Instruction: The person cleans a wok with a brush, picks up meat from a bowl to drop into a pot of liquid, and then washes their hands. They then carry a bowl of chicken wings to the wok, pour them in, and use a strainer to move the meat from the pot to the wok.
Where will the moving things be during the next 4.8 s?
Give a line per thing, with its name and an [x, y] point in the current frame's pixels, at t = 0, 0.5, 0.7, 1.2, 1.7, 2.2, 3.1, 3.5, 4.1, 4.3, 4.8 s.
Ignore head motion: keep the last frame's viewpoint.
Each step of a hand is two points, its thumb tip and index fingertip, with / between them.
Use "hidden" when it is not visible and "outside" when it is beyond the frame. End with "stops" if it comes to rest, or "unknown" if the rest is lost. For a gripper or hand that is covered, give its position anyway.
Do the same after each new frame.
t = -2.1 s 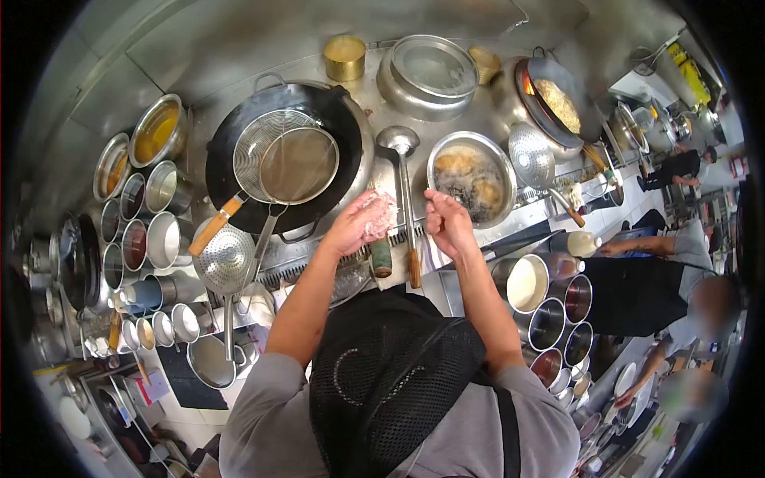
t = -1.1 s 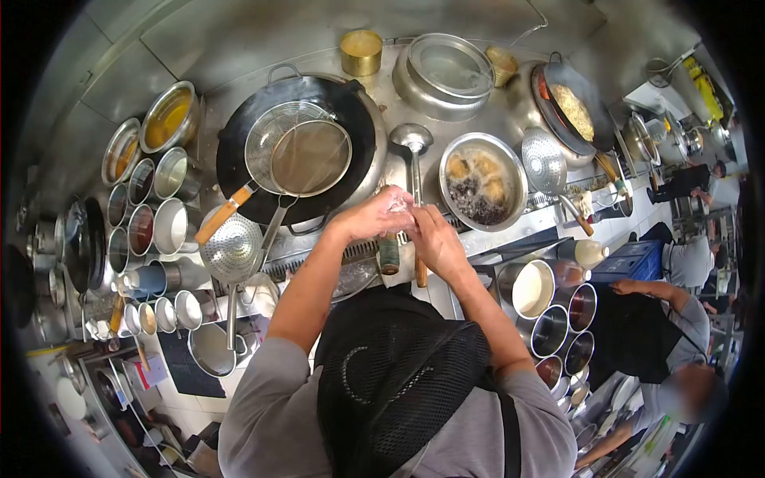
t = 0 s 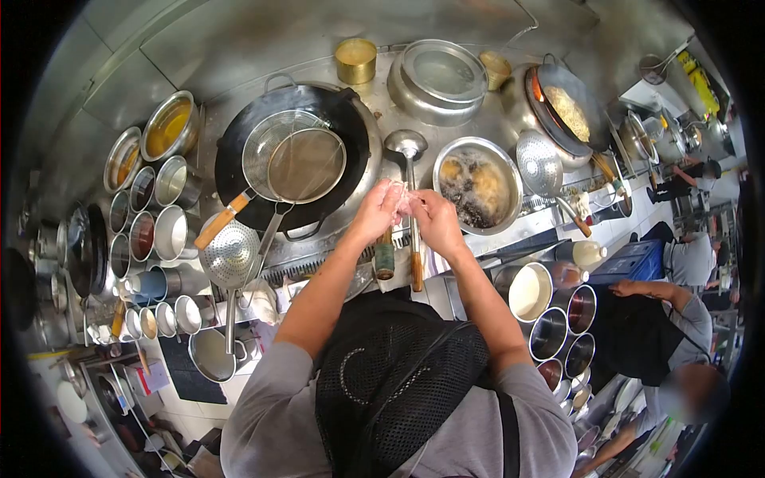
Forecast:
handful of raw coated meat: [399, 202] [391, 188] [410, 191] [390, 195] [395, 197] [379, 211] [387, 210] [395, 202] [383, 202] [392, 205] [397, 199]
left hand: [400, 184]/[406, 191] [390, 171]/[397, 171] [409, 191]/[412, 176] [400, 189]/[397, 179] [398, 187]/[399, 186] [381, 202]/[382, 199] [395, 200]/[397, 198] [403, 198]/[399, 192] [379, 193]/[381, 183] [394, 211]/[392, 191] [409, 196]/[409, 191]
right hand: [417, 197]/[415, 192] [432, 184]/[426, 183] [424, 184]/[418, 182] [424, 176]/[423, 177] [457, 157]/[445, 158] [466, 191]/[473, 196] [425, 212]/[421, 206] [407, 212]/[412, 214] [470, 191]/[465, 183] [461, 192]/[467, 194] [411, 211]/[416, 185]

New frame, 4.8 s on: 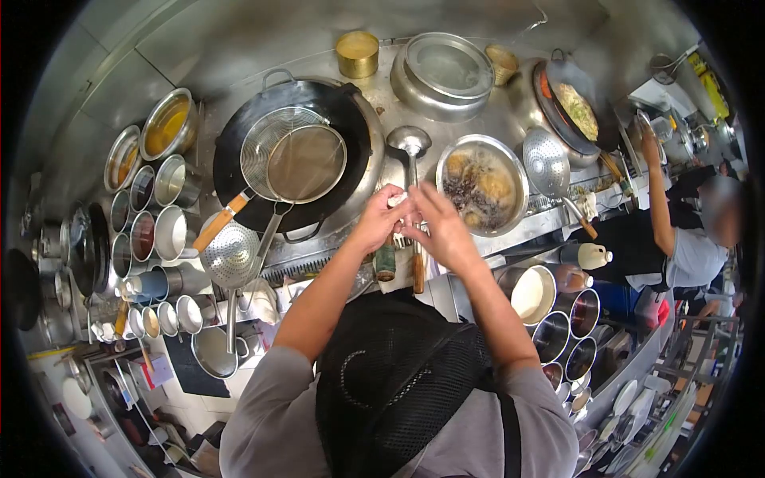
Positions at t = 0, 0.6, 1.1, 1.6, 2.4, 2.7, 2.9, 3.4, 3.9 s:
handful of raw coated meat: [397, 203] [399, 203] [395, 199] [386, 198] [396, 200] [394, 203] [381, 218] [341, 224] [360, 219]
left hand: [410, 199]/[410, 193] [400, 209]/[403, 189] [399, 198]/[403, 192] [385, 193]/[391, 184] [392, 206]/[400, 188] [391, 208]/[399, 192] [394, 222]/[400, 209] [337, 204]/[343, 204] [357, 214]/[367, 207]
right hand: [412, 217]/[416, 190] [420, 200]/[414, 189] [417, 199]/[409, 190] [458, 189]/[453, 182] [479, 193]/[485, 191] [469, 185]/[477, 167] [395, 234]/[390, 203] [373, 226]/[369, 227] [398, 221]/[393, 209]

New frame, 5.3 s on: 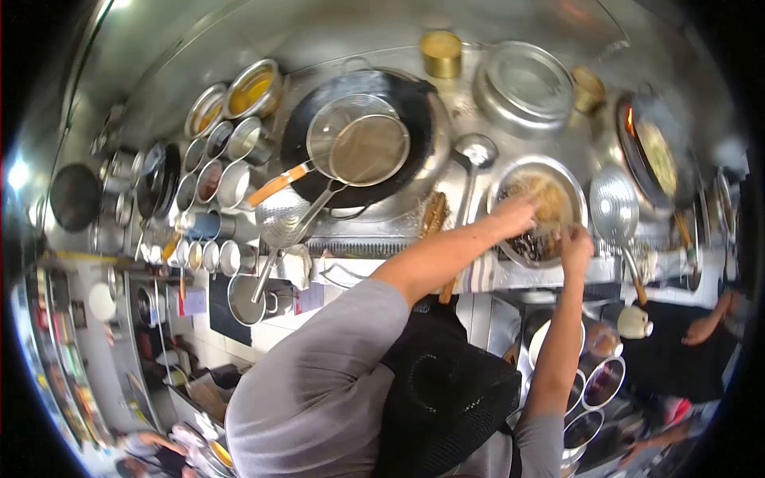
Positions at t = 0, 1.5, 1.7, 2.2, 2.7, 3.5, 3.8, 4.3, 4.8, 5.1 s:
wire strainer with wooden handle: [351, 136] [522, 182] [550, 208] [530, 221] hidden hidden hidden hidden hidden hidden
fine mesh strainer with metal handle: [369, 149] [518, 199] [550, 234] [463, 278] hidden hidden hidden hidden hidden hidden
left hand: [534, 223]/[536, 206] [425, 273]/[424, 274] [481, 278]/[477, 289] [296, 339]/[312, 331] [178, 362]/[189, 359] [152, 350]/[156, 348] [124, 292]/[128, 291] [117, 215]/[119, 212] [149, 177]/[151, 175] [147, 174]/[150, 173]
right hand: [567, 226]/[574, 224] [459, 321]/[460, 318] [505, 323]/[503, 326] [432, 296]/[455, 279] [201, 304]/[202, 293] [134, 301]/[133, 300] [128, 273]/[128, 271] [124, 209]/[127, 211] [149, 171]/[151, 170] [154, 170]/[157, 168]

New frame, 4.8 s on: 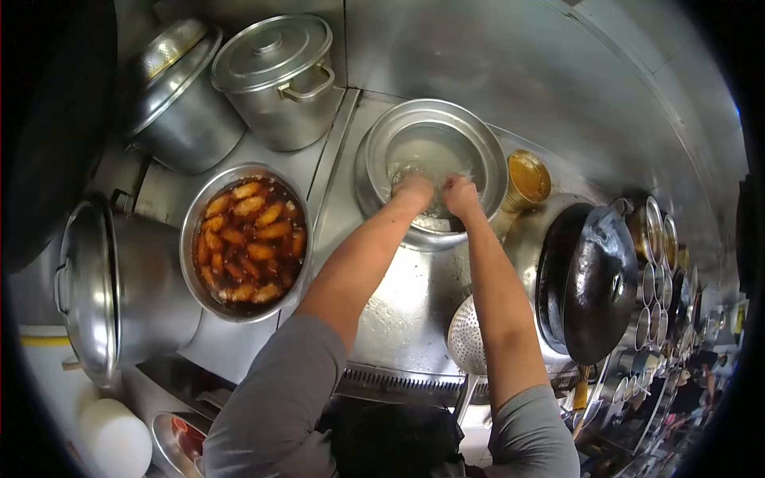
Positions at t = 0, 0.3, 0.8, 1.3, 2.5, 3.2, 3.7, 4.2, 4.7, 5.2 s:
large steel bowl: [246, 243] [246, 243] [246, 243] [246, 243] [237, 245] [315, 320] [540, 477] outside [618, 471] [651, 436]
pile of browned chicken wings: [250, 241] [250, 241] [250, 241] [250, 241] [237, 245] [315, 318] [536, 476] outside [617, 470] [650, 435]
left hand: [421, 190]/[420, 188] [425, 183]/[425, 181] [466, 182]/[464, 181] [425, 301]/[421, 302] [195, 290]/[194, 290] [215, 328]/[211, 318] outside [592, 473]/[592, 470] [628, 451]/[629, 448] [657, 425]/[656, 423]
right hand: [443, 180]/[447, 183] [448, 183]/[450, 182] [441, 181]/[439, 173] [447, 292]/[445, 294] [301, 196]/[305, 198] [427, 305]/[432, 298] [582, 474]/[580, 469] outside outside [649, 448]/[648, 447]

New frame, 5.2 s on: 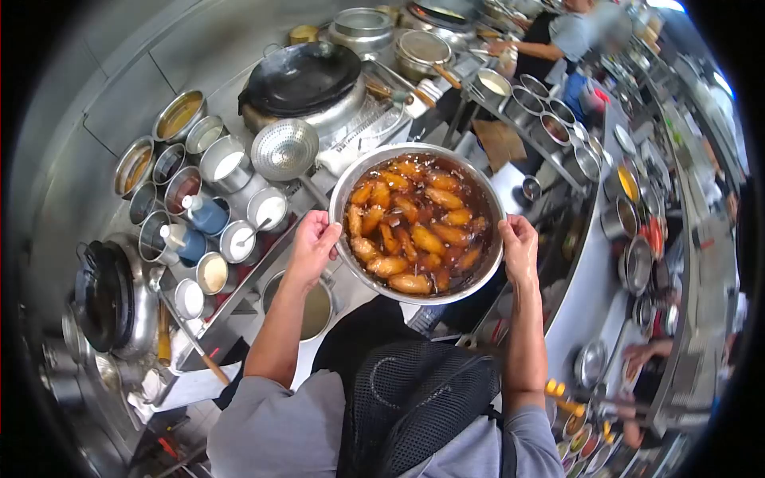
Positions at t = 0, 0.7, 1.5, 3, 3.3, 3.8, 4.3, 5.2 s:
large steel bowl: [417, 223] [393, 61] [327, 62] [336, 51] [332, 40] [322, 31] [309, 28] [352, 22]
pile of browned chicken wings: [415, 226] [385, 81] [324, 83] [317, 88] [314, 82] [307, 84] [300, 86] [300, 81]
left hand: [339, 219]/[335, 220] [346, 75]/[343, 79] [308, 85]/[305, 90] [335, 71]/[337, 71] [337, 67]/[339, 67] [343, 65]/[346, 63] [334, 63]/[336, 60] [341, 51]/[342, 54]
right hand: [502, 218]/[500, 219] [435, 42]/[435, 45] [342, 35]/[343, 38] [316, 26]/[317, 27] [306, 16]/[306, 17] [282, 11]/[278, 14] [265, 8]/[260, 12] outside

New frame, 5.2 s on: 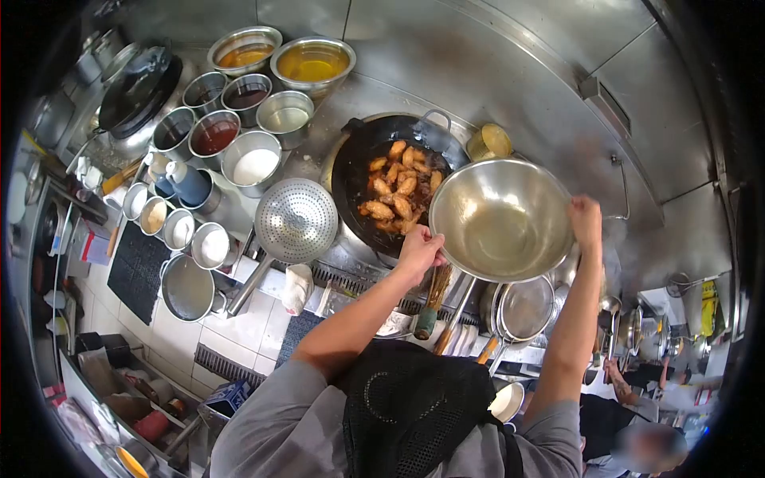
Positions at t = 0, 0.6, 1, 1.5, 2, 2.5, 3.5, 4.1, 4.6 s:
large steel bowl: [502, 221] [464, 248] [363, 335] outside outside outside [153, 311] [159, 149] hidden
left hand: [442, 233]/[439, 236] [401, 245]/[393, 241] [283, 370]/[276, 364] outside outside outside [120, 338]/[124, 338] [162, 369]/[162, 364] unknown
right hand: [573, 200]/[575, 201] [522, 254]/[521, 246] [447, 301]/[444, 285] [272, 443]/[265, 434] outside outside/[216, 473] [200, 276]/[222, 277] [204, 201]/[216, 201] unknown

